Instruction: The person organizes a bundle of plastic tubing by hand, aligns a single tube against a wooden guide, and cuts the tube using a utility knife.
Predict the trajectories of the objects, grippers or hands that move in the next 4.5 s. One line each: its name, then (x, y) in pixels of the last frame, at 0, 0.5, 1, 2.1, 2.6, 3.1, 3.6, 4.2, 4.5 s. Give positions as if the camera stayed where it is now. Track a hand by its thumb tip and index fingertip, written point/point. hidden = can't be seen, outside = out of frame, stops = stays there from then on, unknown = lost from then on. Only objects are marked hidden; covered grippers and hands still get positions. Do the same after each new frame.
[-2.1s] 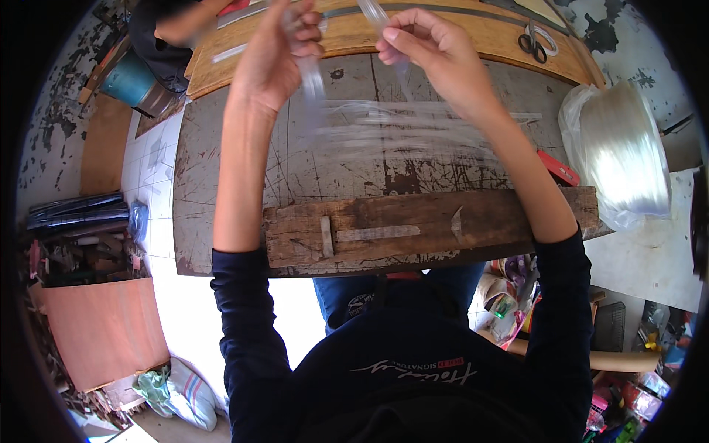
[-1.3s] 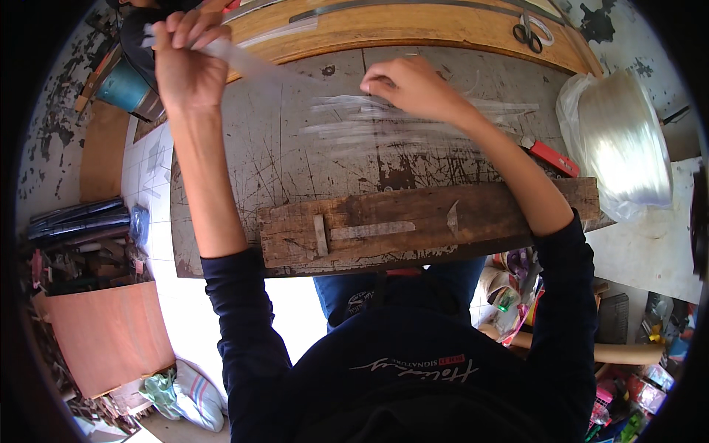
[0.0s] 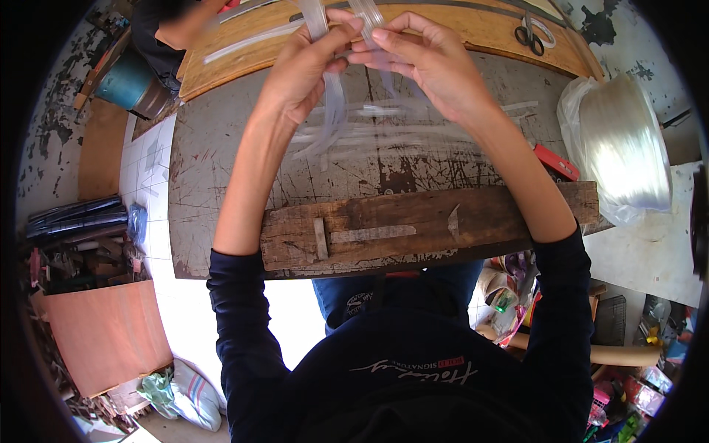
bundle of clear plastic tubes: (330, 69) (318, 55) (228, 47) (242, 52) (340, 55) (310, 44) (306, 28) outside outside
left hand: (360, 23)/(363, 26) outside/(316, 3) (169, 20)/(173, 25) (197, 3)/(208, 11) (353, 12)/(379, 18) outside/(307, 2) outside outside outside
right hand: (380, 33)/(373, 38) (367, 49)/(361, 56) (376, 77)/(379, 77) (361, 61)/(357, 59) (368, 40)/(364, 42) (310, 94)/(331, 72) (327, 85)/(343, 96) (337, 35)/(345, 49) (347, 32)/(355, 42)

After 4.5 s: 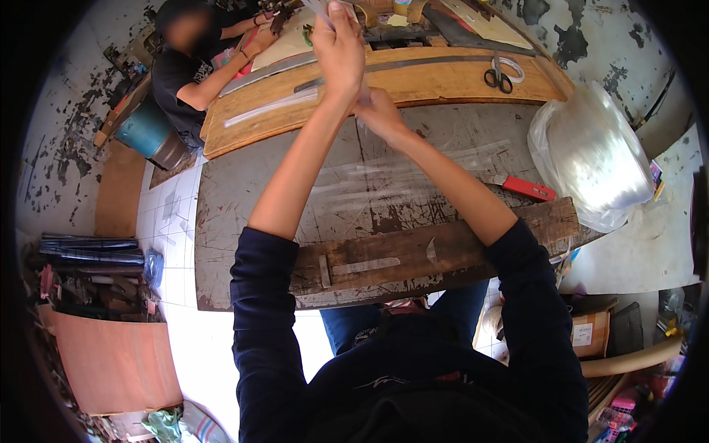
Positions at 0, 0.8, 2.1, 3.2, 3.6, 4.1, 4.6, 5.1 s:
bundle of clear plastic tubes: (349, 61) (362, 53) (267, 116) (264, 122) stops
bundle of clear plastic tubes: hidden hidden hidden (335, 154) (189, 153) (287, 137) (333, 137) (239, 160)
left hand: (337, 4)/(350, 20) (379, 33)/(376, 46) (226, 139)/(216, 137) (307, 129)/(337, 135) (130, 150)/(140, 154) (286, 113)/(300, 110) (349, 148)/(356, 131) (172, 130)/(183, 138)
right hand: (339, 104)/(347, 111) (348, 109)/(356, 120) (335, 147)/(330, 126) (356, 164)/(360, 178) (371, 180)/(371, 172) (368, 154)/(369, 153) (356, 146)/(355, 150) (377, 176)/(375, 165)

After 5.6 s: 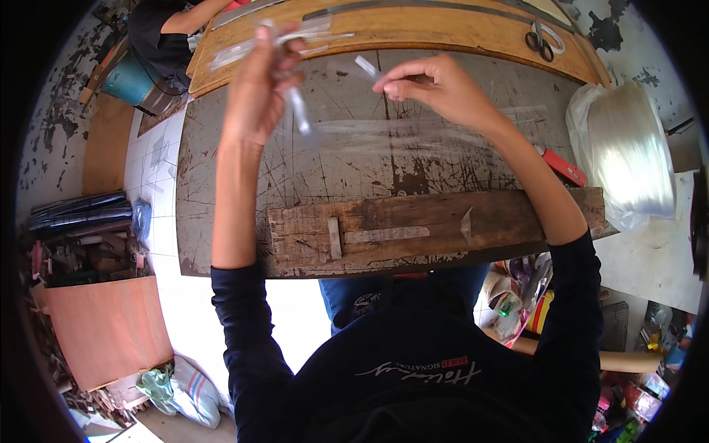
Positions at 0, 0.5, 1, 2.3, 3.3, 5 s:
bundle of clear plastic tubes: (290, 89) (261, 80) (228, 89) (189, 89) (297, 84) (268, 40)
left hand: (262, 29)/(298, 28) (216, 34)/(231, 42) (168, 54)/(178, 63) (123, 89)/(126, 93) (286, 33)/(314, 38) (213, 33)/(207, 46)
right hand: (387, 94)/(376, 89) (428, 96)/(418, 87) (440, 108)/(443, 102) (410, 101)/(410, 106) (401, 86)/(401, 91) (316, 13)/(329, 8)

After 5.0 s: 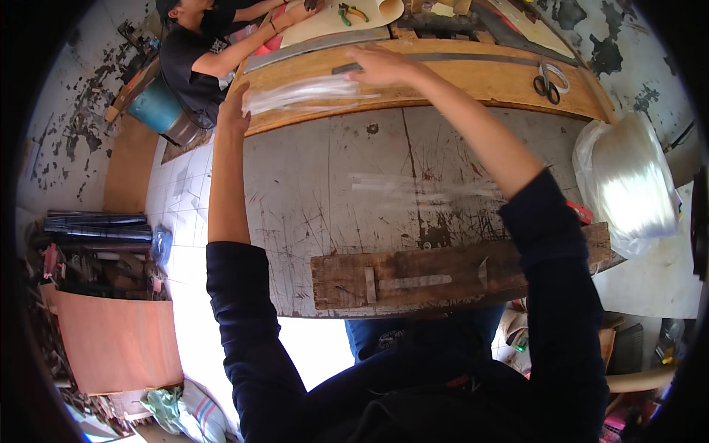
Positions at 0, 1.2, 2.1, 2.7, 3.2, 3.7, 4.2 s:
bundle of clear plastic tubes: (427, 190) (427, 190) (445, 128) (428, 153) (429, 150) (445, 129) (496, 105)
left hand: (245, 79)/(239, 90) (391, 158)/(394, 151) (388, 187)/(388, 175) (390, 169)/(389, 159) (389, 167)/(389, 146) (354, 181)/(359, 170) (349, 181)/(355, 174)
right hand: (344, 69)/(355, 63) (414, 170)/(412, 161) (439, 134)/(435, 137) (419, 175)/(420, 165) (417, 171)/(416, 167) (445, 120)/(430, 119) (508, 69)/(483, 65)

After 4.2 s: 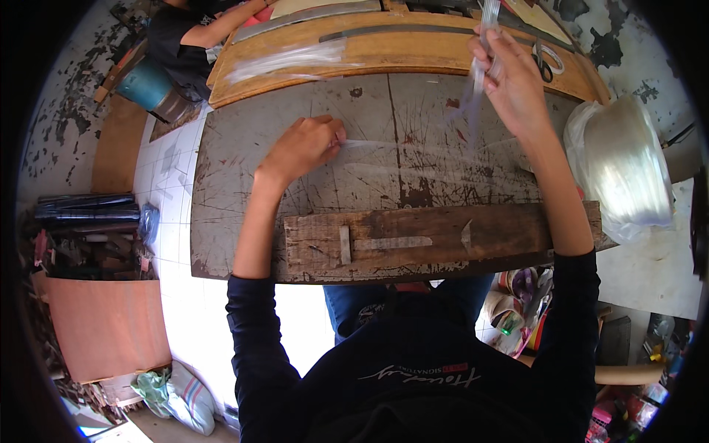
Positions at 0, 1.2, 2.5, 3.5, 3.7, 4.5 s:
bundle of clear plastic tubes: (482, 66) (483, 65) (507, 63) (417, 157) (410, 159) (395, 150)
left hand: (331, 144)/(337, 137) (359, 166)/(364, 149) (421, 94)/(401, 83) (378, 174)/(386, 154) (378, 167)/(388, 151) (374, 146)/(386, 127)
right hand: (495, 32)/(470, 29) (445, 28)/(450, 43) (487, 8)/(477, 22) (409, 167)/(419, 154) (411, 174)/(419, 157) (413, 153)/(413, 146)

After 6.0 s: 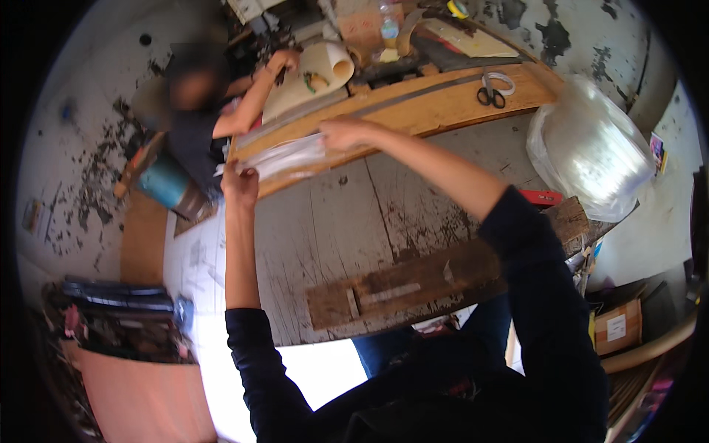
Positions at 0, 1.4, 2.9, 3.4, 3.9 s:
bundle of clear plastic tubes: (282, 153) (260, 170) (278, 165) stops
long strand of clear plastic tubing: hidden hidden (590, 62) (669, 189) hidden
left hand: (228, 164)/(231, 161) (286, 167)/(275, 148) (293, 298)/(299, 286) stops
right hand: (312, 149)/(322, 143) (603, 290)/(606, 282) (603, 40)/(597, 38) unknown

